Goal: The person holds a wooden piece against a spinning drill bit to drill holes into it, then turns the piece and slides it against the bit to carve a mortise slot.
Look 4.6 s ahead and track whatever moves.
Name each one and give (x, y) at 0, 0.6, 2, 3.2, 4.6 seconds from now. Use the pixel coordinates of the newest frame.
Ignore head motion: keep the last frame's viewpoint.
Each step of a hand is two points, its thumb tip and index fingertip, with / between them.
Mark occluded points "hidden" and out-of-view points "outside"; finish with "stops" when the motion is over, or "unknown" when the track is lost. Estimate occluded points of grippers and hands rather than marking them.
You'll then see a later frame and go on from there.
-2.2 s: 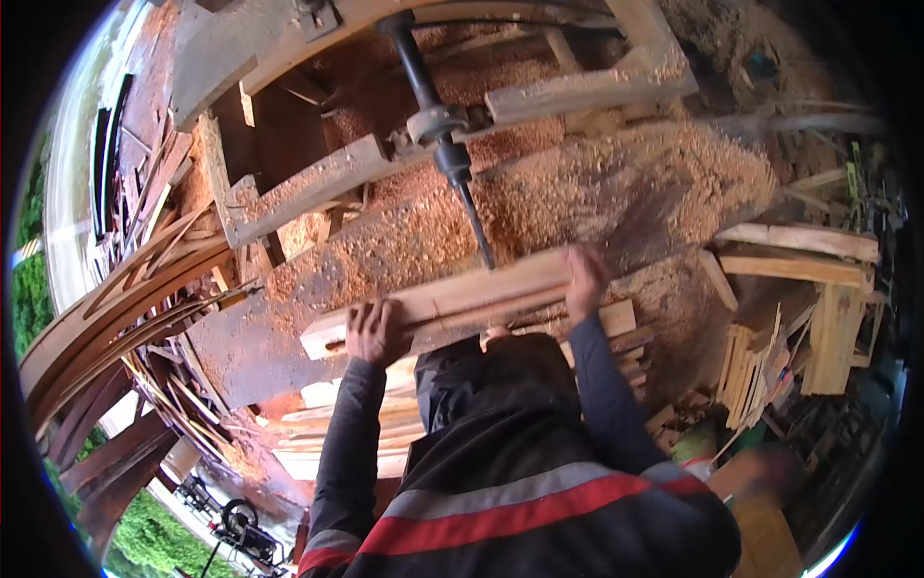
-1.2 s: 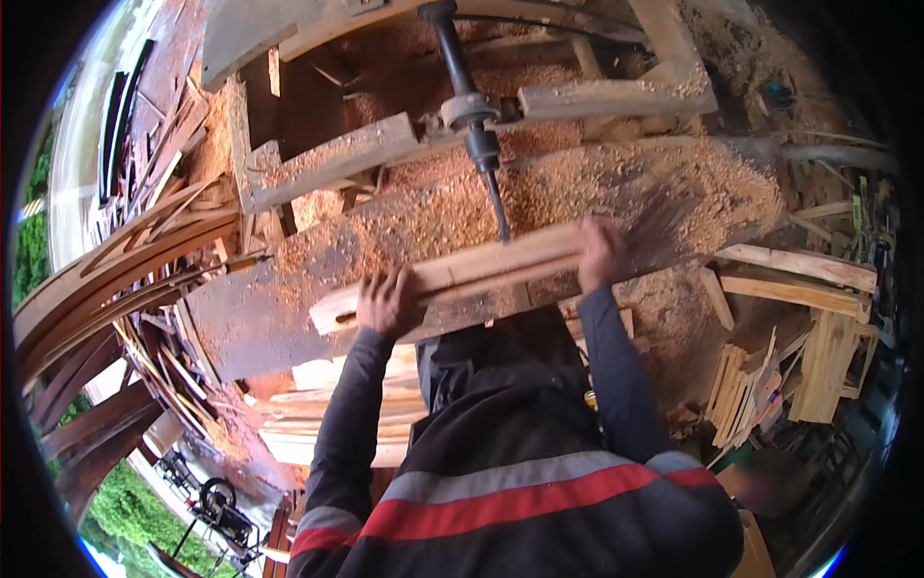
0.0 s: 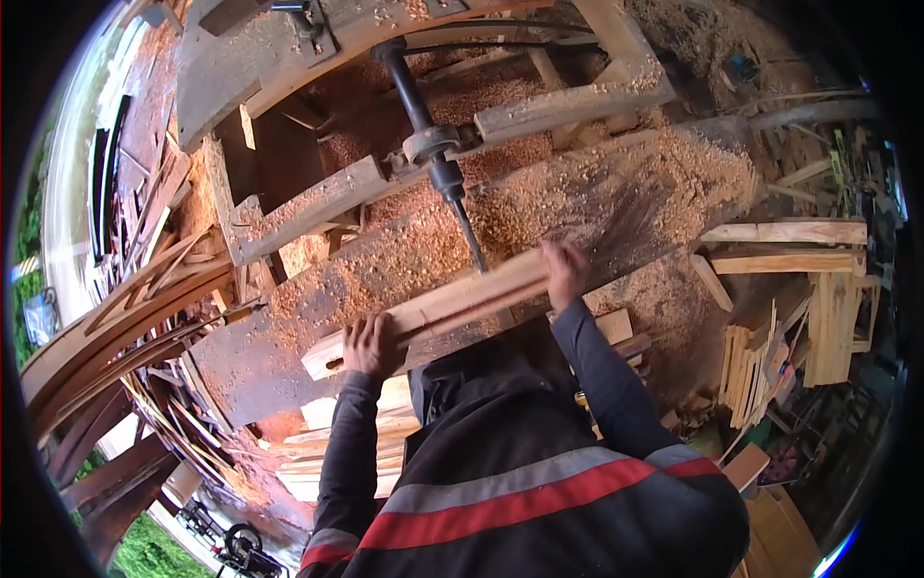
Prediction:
left hand: (400, 339)/(384, 312) (389, 341)/(375, 317) (412, 342)/(405, 318) (411, 333)/(401, 303) (403, 343)/(387, 319)
right hand: (546, 240)/(543, 251) (536, 240)/(532, 251) (575, 263)/(568, 267) (571, 234)/(560, 238) (544, 232)/(537, 241)

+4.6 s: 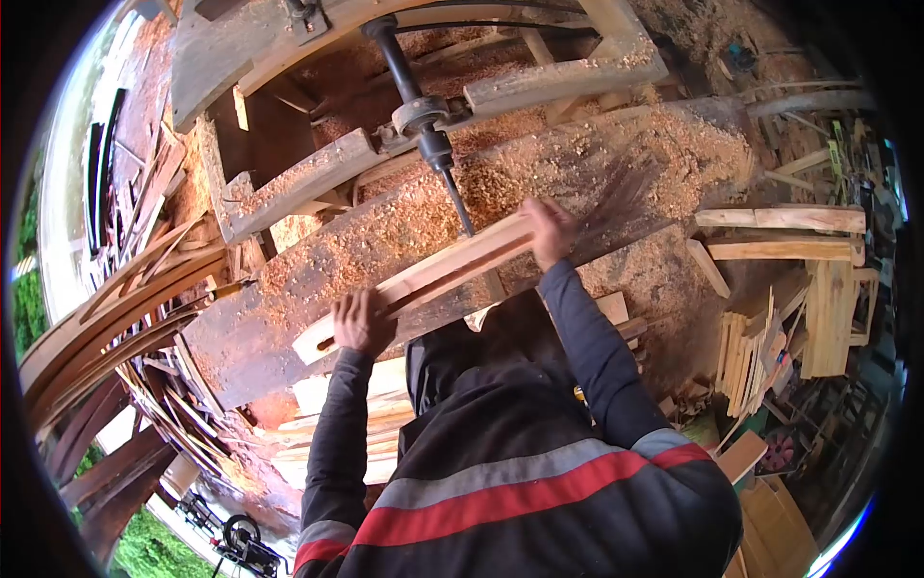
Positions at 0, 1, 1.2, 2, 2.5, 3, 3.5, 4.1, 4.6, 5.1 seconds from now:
pale wooden beam with a long slot: (423, 280) (439, 277) (443, 273) (438, 264) (447, 272) (428, 274) (426, 273) (449, 284) (445, 277) (445, 272)
left hand: (391, 315)/(375, 290) (409, 305)/(404, 277) (411, 304)/(404, 273) (412, 300)/(402, 267) (409, 297)/(401, 275) (400, 308)/(383, 282) (396, 315)/(382, 289) (393, 308)/(384, 273) (399, 305)/(391, 280) (408, 306)/(392, 279)
right hand: (534, 199)/(527, 208) (574, 216)/(567, 216) (570, 213)/(564, 212) (562, 191)/(556, 192) (561, 195)/(555, 200) (546, 193)/(538, 202) (534, 193)/(528, 201) (592, 232)/(580, 235) (580, 216)/(572, 217) (576, 201)/(569, 205)

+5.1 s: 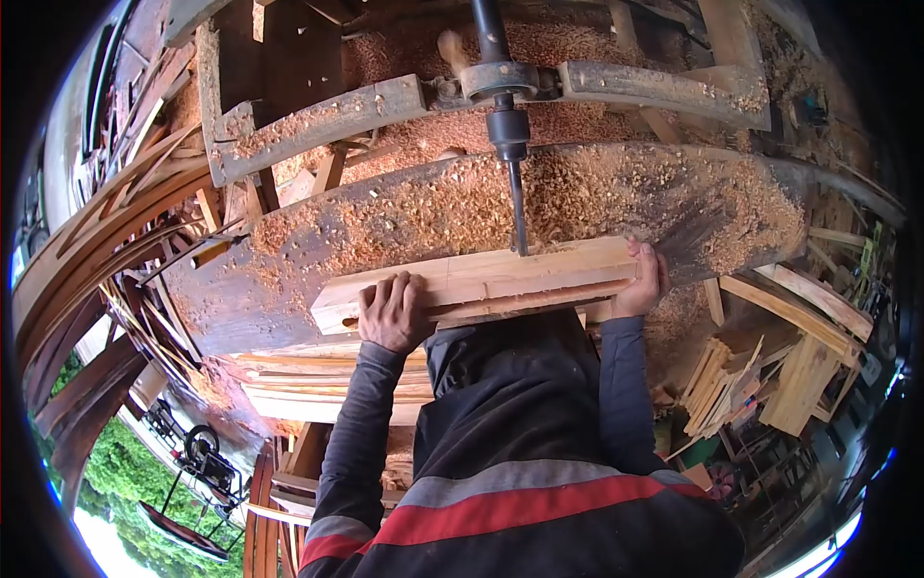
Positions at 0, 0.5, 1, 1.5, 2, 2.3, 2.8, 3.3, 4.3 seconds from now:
pale wooden beam with a long slot: (484, 285) (484, 276) (486, 285) (455, 295) (484, 310) (492, 301) (495, 284) (489, 277) (482, 282)
left hand: (429, 308)/(418, 278) (432, 308)/(418, 276) (432, 317)/(411, 293) (405, 320)/(380, 300) (422, 319)/(420, 292) (420, 314)/(414, 291) (417, 312)/(411, 280) (419, 307)/(406, 276) (408, 318)/(391, 294)
right hand: (648, 248)/(639, 247) (646, 219)/(639, 218) (638, 209)/(626, 209) (610, 222)/(597, 227) (651, 284)/(639, 287) (658, 273)/(647, 273) (656, 252)/(644, 251) (658, 230)/(645, 231) (642, 219)/(631, 222)

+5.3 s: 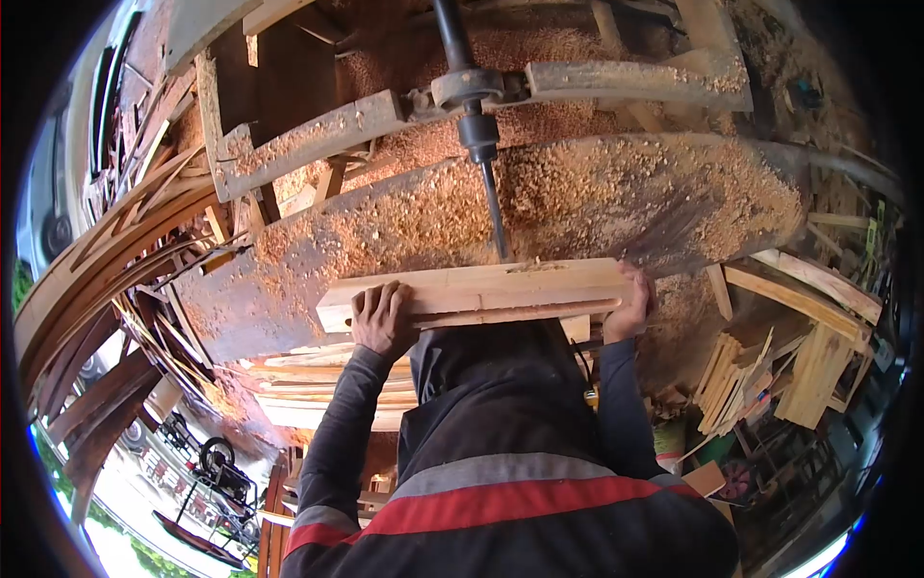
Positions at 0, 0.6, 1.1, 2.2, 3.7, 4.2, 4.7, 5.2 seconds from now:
pale wooden beam with a long slot: (479, 293) (476, 285) (478, 275) (470, 275) (482, 280) (490, 295) (485, 281) (483, 273)
left hand: (408, 317)/(405, 288) (415, 312)/(409, 281) (415, 303)/(407, 276) (429, 311)/(407, 284) (416, 306)/(404, 278) (423, 320)/(420, 290) (421, 307)/(418, 280) (422, 303)/(416, 273)
right hand: (638, 278)/(625, 274) (646, 247)/(634, 243) (644, 223)/(632, 223) (640, 188)/(631, 179) (651, 231)/(635, 234) (651, 269)/(637, 269) (651, 245)/(640, 243) (652, 221)/(640, 219)

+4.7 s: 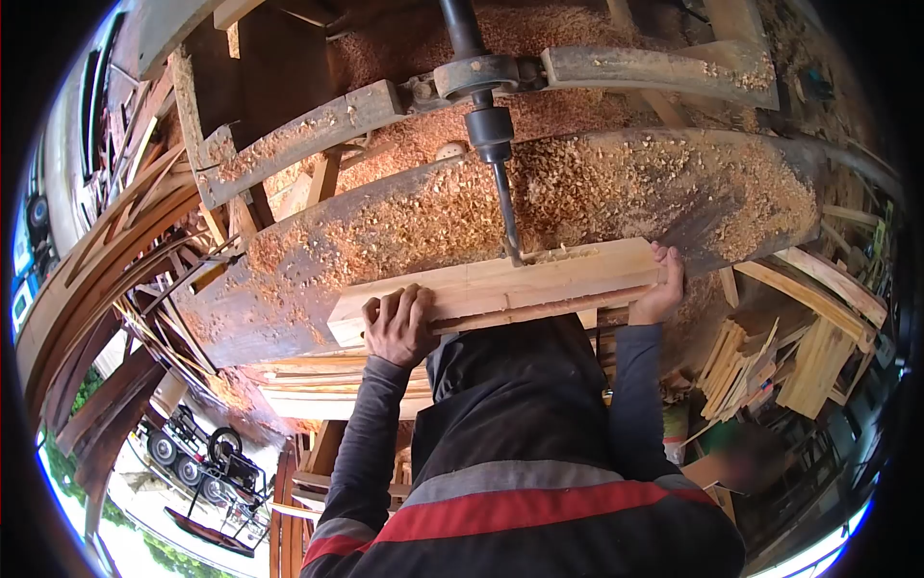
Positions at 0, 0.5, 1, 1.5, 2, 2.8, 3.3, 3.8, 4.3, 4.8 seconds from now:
pale wooden beam with a long slot: (498, 292) (496, 283) (500, 288) (483, 287) (435, 313) (503, 314) (502, 293) (494, 279) (503, 307) (502, 290)
left hand: (429, 318)/(426, 292) (430, 314)/(423, 285) (438, 320)/(422, 295) (437, 323)/(416, 297) (385, 343)/(366, 324) (417, 331)/(408, 305) (423, 320)/(406, 293) (413, 313)/(400, 287) (431, 330)/(416, 303) (415, 318)/(418, 289)
right hand: (674, 253)/(661, 250) (676, 229)/(664, 225) (672, 221)/(663, 218) (660, 188)/(646, 187) (605, 224)/(593, 228) (676, 285)/(661, 291) (682, 248)/(667, 251) (674, 215)/(665, 215) (678, 277)/(666, 279) (690, 252)/(687, 254)

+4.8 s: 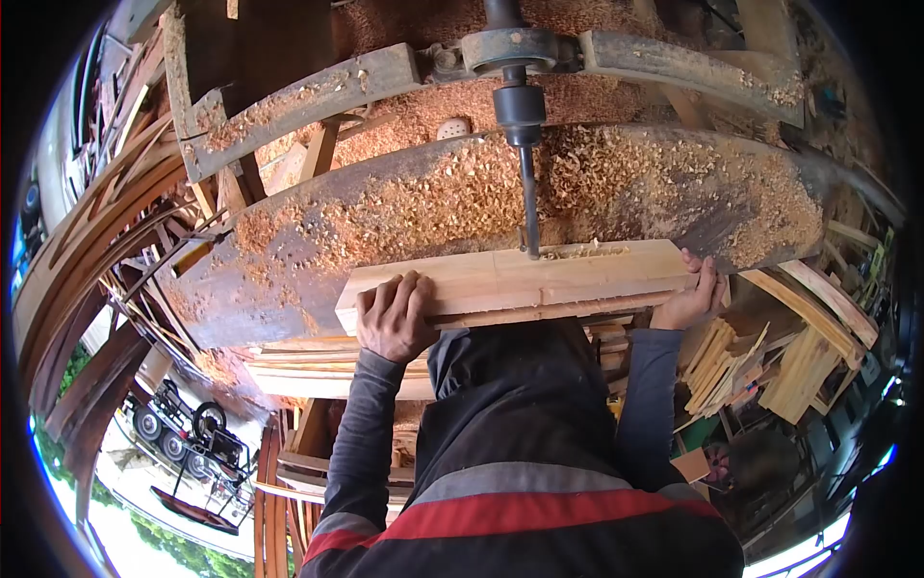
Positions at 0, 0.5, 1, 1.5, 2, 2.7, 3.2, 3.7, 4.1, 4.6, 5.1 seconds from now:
pale wooden beam with a long slot: (517, 285) (520, 277) (524, 268) (534, 271) (526, 292) (531, 276) (524, 284) (518, 288) (524, 274) (515, 280) (506, 279)
left hand: (420, 309)/(425, 279) (428, 305)/(425, 276) (433, 300)/(421, 271) (439, 302)/(425, 276) (432, 308)/(420, 284) (442, 305)/(419, 278) (436, 315)/(418, 290) (431, 308)/(409, 276) (442, 306)/(421, 276) (431, 300)/(413, 275) (434, 314)/(408, 283)
right hand: (710, 261)/(706, 262) (719, 244)/(712, 245) (722, 219)/(718, 220) (723, 214)/(717, 220) (709, 249)/(705, 252) (727, 226)/(717, 233) (718, 242)/(709, 248) (716, 247)/(707, 247) (731, 231)/(718, 236) (718, 238)/(711, 240) (726, 221)/(713, 229)

